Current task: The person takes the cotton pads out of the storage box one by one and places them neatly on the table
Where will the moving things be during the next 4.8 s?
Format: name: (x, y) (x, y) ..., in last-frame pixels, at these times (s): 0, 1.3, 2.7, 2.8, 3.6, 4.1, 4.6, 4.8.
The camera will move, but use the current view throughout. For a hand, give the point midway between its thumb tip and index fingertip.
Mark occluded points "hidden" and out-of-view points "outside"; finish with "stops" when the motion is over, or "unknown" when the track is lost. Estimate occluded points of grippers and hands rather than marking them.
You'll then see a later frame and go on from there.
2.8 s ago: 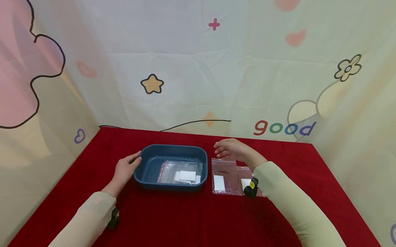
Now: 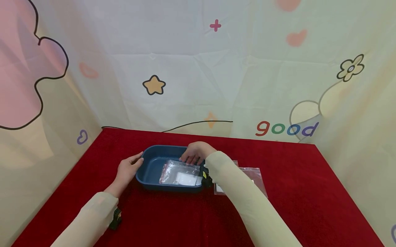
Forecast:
clear zip bag with white cotton pad: (183, 173) (180, 170) (199, 153) (201, 153) (220, 159) (231, 167) (245, 172) (250, 174)
right hand: (185, 159) (184, 158) (202, 142) (204, 142) (223, 150) (233, 156) (246, 161) (250, 163)

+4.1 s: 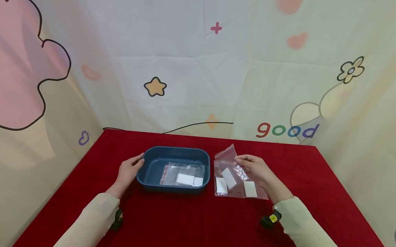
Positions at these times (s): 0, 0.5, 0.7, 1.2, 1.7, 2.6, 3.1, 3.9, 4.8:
clear zip bag with white cotton pad: (232, 168) (245, 173) (250, 174) (264, 176) (272, 179) (277, 183) stops
right hand: (234, 157) (246, 163) (250, 164) (262, 166) (272, 169) (282, 179) (282, 179) (282, 179) (277, 166)

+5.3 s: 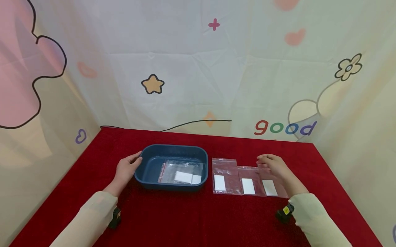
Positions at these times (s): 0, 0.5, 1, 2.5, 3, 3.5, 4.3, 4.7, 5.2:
right hand: (256, 156) (237, 151) (223, 147) (187, 149) (184, 154) (182, 158) (181, 163) (181, 161) (181, 159)

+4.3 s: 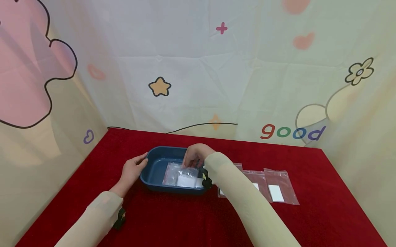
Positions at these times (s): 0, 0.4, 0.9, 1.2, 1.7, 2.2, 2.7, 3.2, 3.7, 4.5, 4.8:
clear zip bag with white cotton pad: (182, 175) (181, 175) (181, 171) (182, 169) (183, 165) (183, 160) (191, 155) (203, 158) (217, 162) (238, 184) (237, 198)
right hand: (187, 165) (186, 164) (186, 161) (186, 159) (186, 156) (189, 153) (198, 149) (211, 151) (225, 158) (242, 180) (242, 193)

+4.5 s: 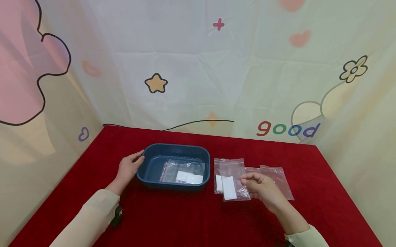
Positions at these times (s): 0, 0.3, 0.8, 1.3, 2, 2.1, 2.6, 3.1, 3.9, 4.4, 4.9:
clear zip bag with white cotton pad: (235, 180) (234, 194) (227, 209) (229, 213) stops
right hand: (239, 177) (238, 189) (232, 202) (234, 206) (237, 209) (237, 209) (238, 209) (238, 210) (240, 201) (238, 183) (229, 166)

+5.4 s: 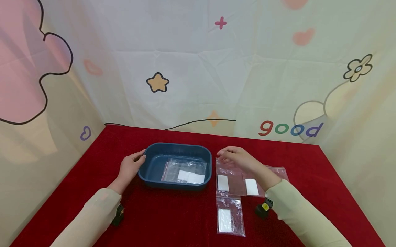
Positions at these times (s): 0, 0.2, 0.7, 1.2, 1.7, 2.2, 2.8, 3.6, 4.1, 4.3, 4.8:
clear zip bag with white cotton pad: (189, 172) (189, 172) (189, 172) (189, 172) (189, 172) (189, 172) (189, 172) (184, 171) (183, 167) (186, 164) (189, 158)
right hand: (219, 153) (214, 149) (202, 148) (194, 148) (188, 151) (188, 154) (186, 156) (185, 160) (182, 153) (182, 151) (187, 143)

